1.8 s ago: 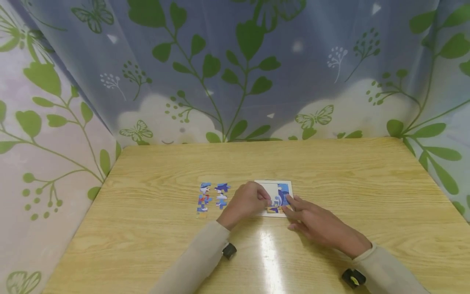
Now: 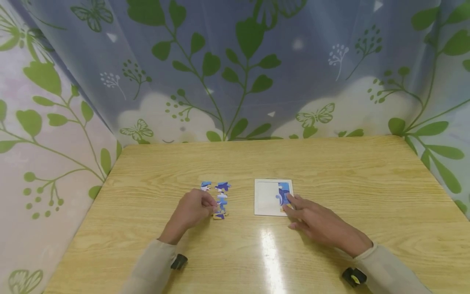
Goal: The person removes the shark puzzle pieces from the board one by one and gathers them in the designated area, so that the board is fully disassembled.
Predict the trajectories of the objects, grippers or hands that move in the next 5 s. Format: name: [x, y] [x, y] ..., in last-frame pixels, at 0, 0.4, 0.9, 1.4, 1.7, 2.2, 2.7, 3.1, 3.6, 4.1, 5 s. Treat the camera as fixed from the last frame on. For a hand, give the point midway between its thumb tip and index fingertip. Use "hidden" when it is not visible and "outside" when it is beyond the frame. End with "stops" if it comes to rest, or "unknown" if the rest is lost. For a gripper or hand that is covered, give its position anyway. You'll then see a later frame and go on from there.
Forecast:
light blue corner puzzle piece: [283, 187] [283, 187] [283, 187] [283, 187] [283, 187] [284, 187] [285, 186] [278, 185] [252, 186] [241, 186] hidden
left hand: [217, 206] [219, 206] [236, 197] [266, 188] [273, 188] [278, 189] [279, 188] [272, 186] [248, 186] [238, 187] [248, 186]

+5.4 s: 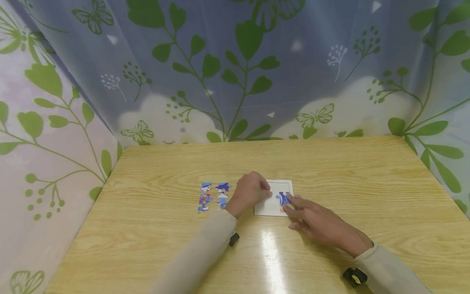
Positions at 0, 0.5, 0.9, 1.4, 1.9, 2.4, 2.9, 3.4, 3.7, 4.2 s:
blue shark body puzzle piece: [283, 198] [284, 198] [285, 198] [285, 197] [286, 197] [286, 196] [266, 191] [244, 194] [240, 199] [240, 200]
left hand: [269, 190] [277, 194] [277, 194] [279, 196] [278, 194] [278, 191] [259, 187] [238, 191] [235, 195] [235, 196]

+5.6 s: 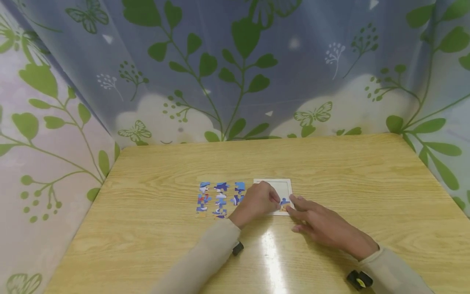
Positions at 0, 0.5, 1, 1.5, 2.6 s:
orange and blue corner puzzle piece: [284, 207] [284, 206] [283, 206] [271, 203] hidden
left hand: [277, 202] [278, 201] [278, 201] [266, 196] unknown

